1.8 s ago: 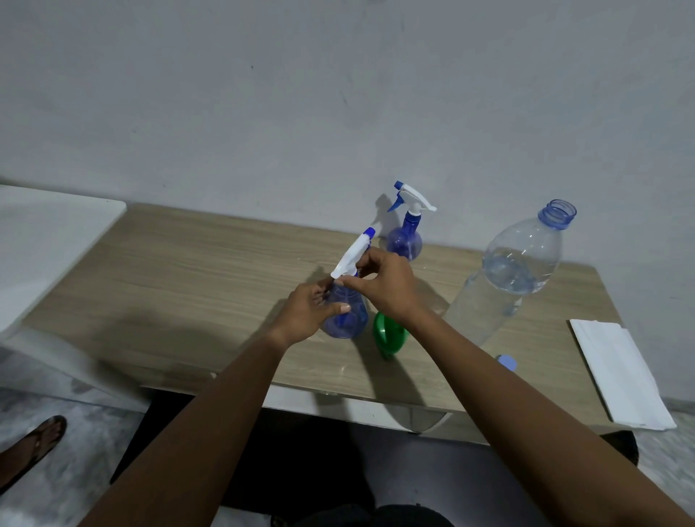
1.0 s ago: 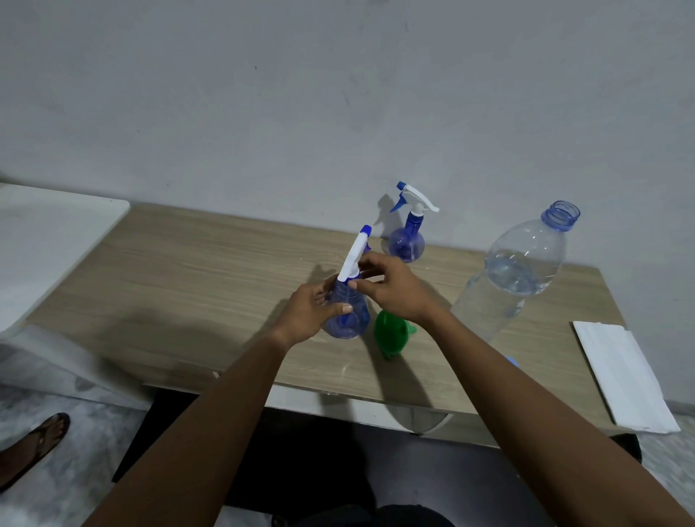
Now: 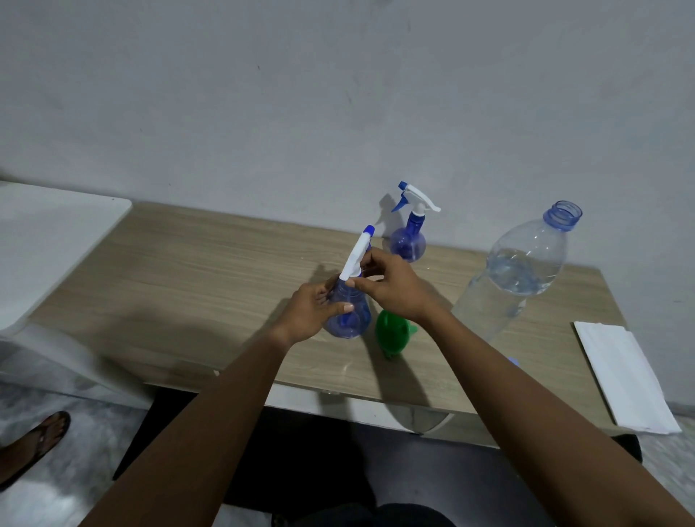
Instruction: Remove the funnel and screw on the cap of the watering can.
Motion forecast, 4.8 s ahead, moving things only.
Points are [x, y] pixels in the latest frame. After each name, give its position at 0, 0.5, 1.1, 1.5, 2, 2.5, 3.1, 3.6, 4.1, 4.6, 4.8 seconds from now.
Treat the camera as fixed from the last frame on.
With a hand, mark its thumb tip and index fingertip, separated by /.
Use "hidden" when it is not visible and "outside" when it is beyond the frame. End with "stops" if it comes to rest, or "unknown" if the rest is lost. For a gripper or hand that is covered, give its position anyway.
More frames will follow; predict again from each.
tall blue spray bottle: [349, 312] [349, 311] [349, 311] [348, 312] [348, 311] [349, 312] [348, 311] [350, 322] [330, 384] [319, 399] [317, 398]
white spray head with dark blue trigger: [357, 254] [357, 253] [357, 254] [354, 254] [355, 254] [356, 254] [355, 254] [357, 264] [333, 293] [320, 311] [319, 309]
left hand: [348, 309]/[350, 284] [350, 307]/[352, 283] [344, 307]/[349, 284] [346, 307]/[349, 285] [343, 309]/[346, 287] [341, 310]/[344, 287] [344, 308]/[348, 282] [346, 321]/[351, 295] [326, 350]/[330, 346] [318, 364]/[317, 365] [318, 360]/[316, 363]
right hand: [348, 283]/[352, 271] [362, 284]/[355, 268] [342, 288]/[363, 274] [353, 283]/[347, 266] [355, 288]/[359, 272] [348, 286]/[355, 278] [350, 286]/[347, 273] [348, 298]/[360, 264] [323, 309]/[326, 301] [313, 324]/[316, 330] [314, 323]/[319, 330]

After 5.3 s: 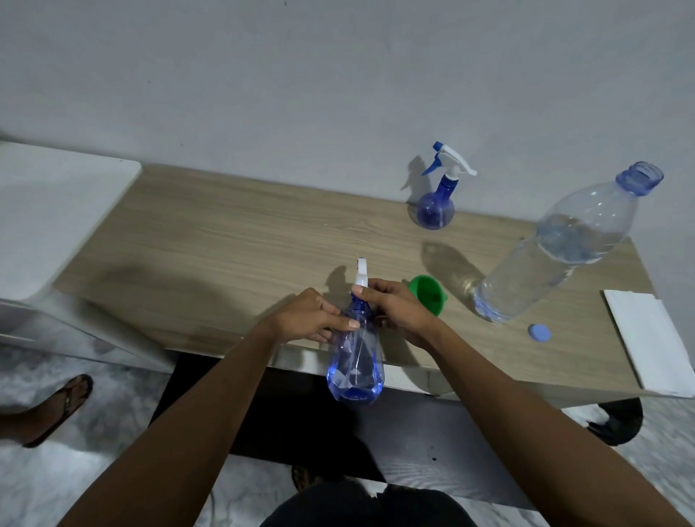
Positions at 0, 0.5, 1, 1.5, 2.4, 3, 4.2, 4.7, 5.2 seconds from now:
tall blue spray bottle: [355, 362] [358, 346] [393, 220] [393, 183] [394, 192] stops
white spray head with dark blue trigger: [362, 273] [365, 259] [396, 138] [395, 132] [401, 139] stops
small round blue spray bottle: [435, 208] [435, 208] [434, 205] [432, 203] [387, 263] [382, 305] stops
white spray head with light blue trigger: [452, 160] [452, 160] [452, 160] [450, 162] [397, 213] [394, 260] [391, 262] [392, 261] [390, 268]
left hand: [357, 324]/[354, 325] [358, 312]/[358, 310] [405, 213]/[393, 199] [413, 178]/[395, 174] [380, 260]/[387, 236] [375, 306]/[378, 285] [369, 306]/[381, 290] [373, 308]/[384, 293] [375, 309]/[383, 295]
right hand: [352, 290]/[355, 296] [354, 278]/[362, 272] [399, 170]/[398, 170] [440, 180]/[453, 175] [386, 238]/[400, 231] [379, 287]/[397, 281] [385, 292]/[393, 277] [393, 292]/[393, 281] [390, 294]/[393, 288]

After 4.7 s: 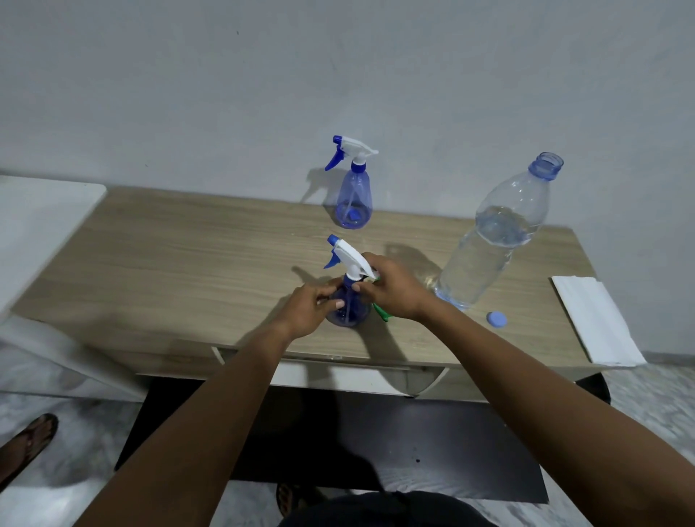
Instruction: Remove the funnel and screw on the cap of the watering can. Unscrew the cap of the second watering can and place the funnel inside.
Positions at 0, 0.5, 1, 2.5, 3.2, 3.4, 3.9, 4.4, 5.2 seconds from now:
small round blue spray bottle: [349, 305] [348, 309] [347, 311] [351, 304] [352, 302] [351, 302] [354, 302] [375, 302] [384, 301]
white spray head with light blue trigger: [351, 259] [350, 265] [346, 263] [384, 188] [369, 255] [370, 253] [372, 255] hidden hidden
green plastic funnel: [381, 313] [381, 313] [381, 313] [381, 313] [381, 313] [381, 313] [389, 295] [388, 249] [391, 258]
left hand: [339, 306]/[348, 291] [340, 307]/[348, 294] [339, 306]/[349, 300] [347, 302]/[349, 290] [346, 306]/[347, 294] [344, 306]/[348, 294] [354, 303]/[351, 297] [378, 300]/[372, 302] [380, 294]/[384, 282]
right hand: [355, 288]/[353, 277] [351, 290]/[354, 284] [338, 289]/[357, 276] [382, 217]/[385, 203] [377, 268]/[381, 258] [380, 261]/[384, 251] [391, 318]/[390, 266] [389, 273]/[396, 233] [413, 273]/[435, 231]

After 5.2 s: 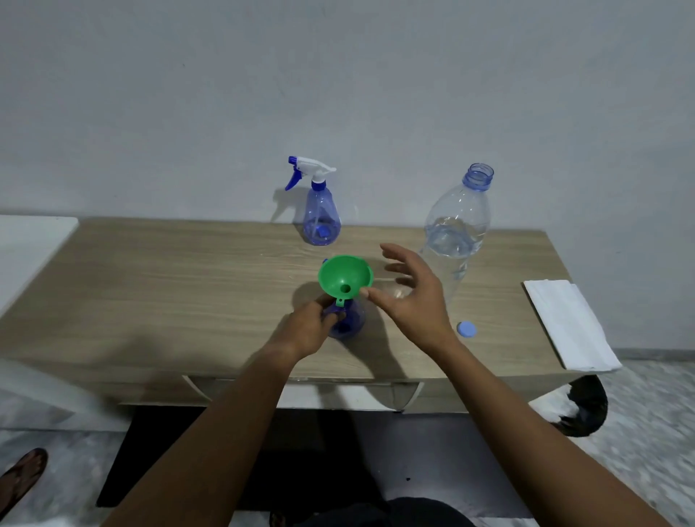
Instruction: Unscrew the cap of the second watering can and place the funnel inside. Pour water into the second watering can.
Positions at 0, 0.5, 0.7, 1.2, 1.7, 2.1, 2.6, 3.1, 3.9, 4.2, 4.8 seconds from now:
large clear water bottle: [452, 240] [450, 244] [450, 242] [450, 274] [446, 332] [451, 345] [462, 348] [468, 350] [477, 353] stops
right hand: [362, 290]/[382, 247] [417, 248]/[484, 215] [422, 245]/[482, 214] [420, 273]/[459, 213] [417, 319]/[414, 266] [416, 330]/[402, 284] [413, 326]/[394, 285] [412, 324]/[393, 287] [416, 327]/[406, 315] [415, 327]/[406, 314] [418, 326]/[403, 307]

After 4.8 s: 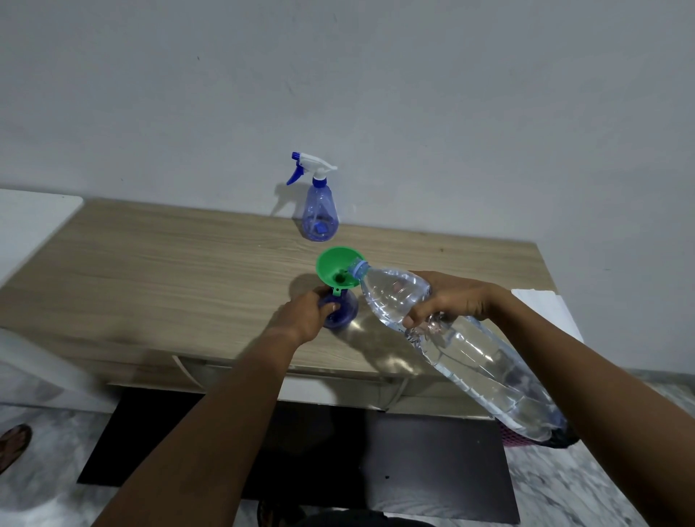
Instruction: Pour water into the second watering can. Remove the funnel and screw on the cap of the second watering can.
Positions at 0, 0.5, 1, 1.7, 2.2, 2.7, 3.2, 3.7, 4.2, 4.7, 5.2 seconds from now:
small round blue spray bottle: [339, 309] [340, 308] [340, 308] [340, 309] [340, 310] [338, 320] [333, 312] [318, 301] stops
white spray head with light blue trigger: hidden hidden hidden hidden hidden [332, 261] [332, 261] [332, 261] [332, 261] [330, 259] [317, 207]
green plastic funnel: [339, 268] [339, 268] [339, 268] [339, 268] [339, 268] [342, 278] [356, 245] [364, 297] [351, 295] stops
large clear water bottle: [460, 351] [460, 352] [446, 343] [427, 246] [443, 241] stops
left hand: [336, 304]/[337, 289] [337, 304]/[336, 290] [337, 304]/[337, 291] [337, 304]/[335, 297] [336, 305]/[334, 299] [331, 313]/[339, 307] [331, 309]/[332, 300] [315, 299]/[313, 286] stops
right hand: [404, 320]/[392, 304] [403, 322]/[395, 312] [401, 320]/[386, 287] [405, 247]/[450, 209] [417, 247]/[479, 212] [344, 314]/[360, 261] [354, 279]/[366, 243] [360, 326]/[371, 284] [348, 290]/[362, 266] [334, 285]/[339, 274] [329, 239]/[332, 225]

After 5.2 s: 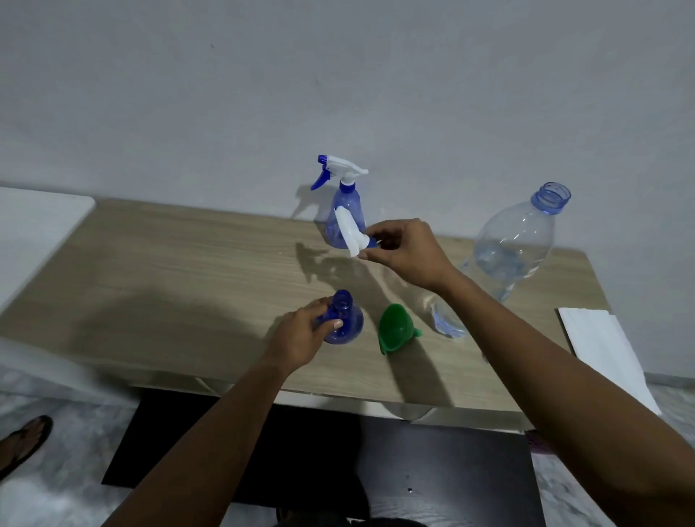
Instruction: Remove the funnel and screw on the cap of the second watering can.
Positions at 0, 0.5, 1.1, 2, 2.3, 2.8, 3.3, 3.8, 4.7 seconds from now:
white spray head with light blue trigger: [352, 231] [371, 216] [342, 281] stops
right hand: [360, 257]/[362, 239] [365, 245]/[360, 226] [346, 299]/[338, 283] [346, 302]/[336, 286] [345, 305]/[336, 299] [330, 300]/[344, 293] [346, 310]/[343, 289] [333, 305]/[341, 291] [331, 307]/[340, 295]

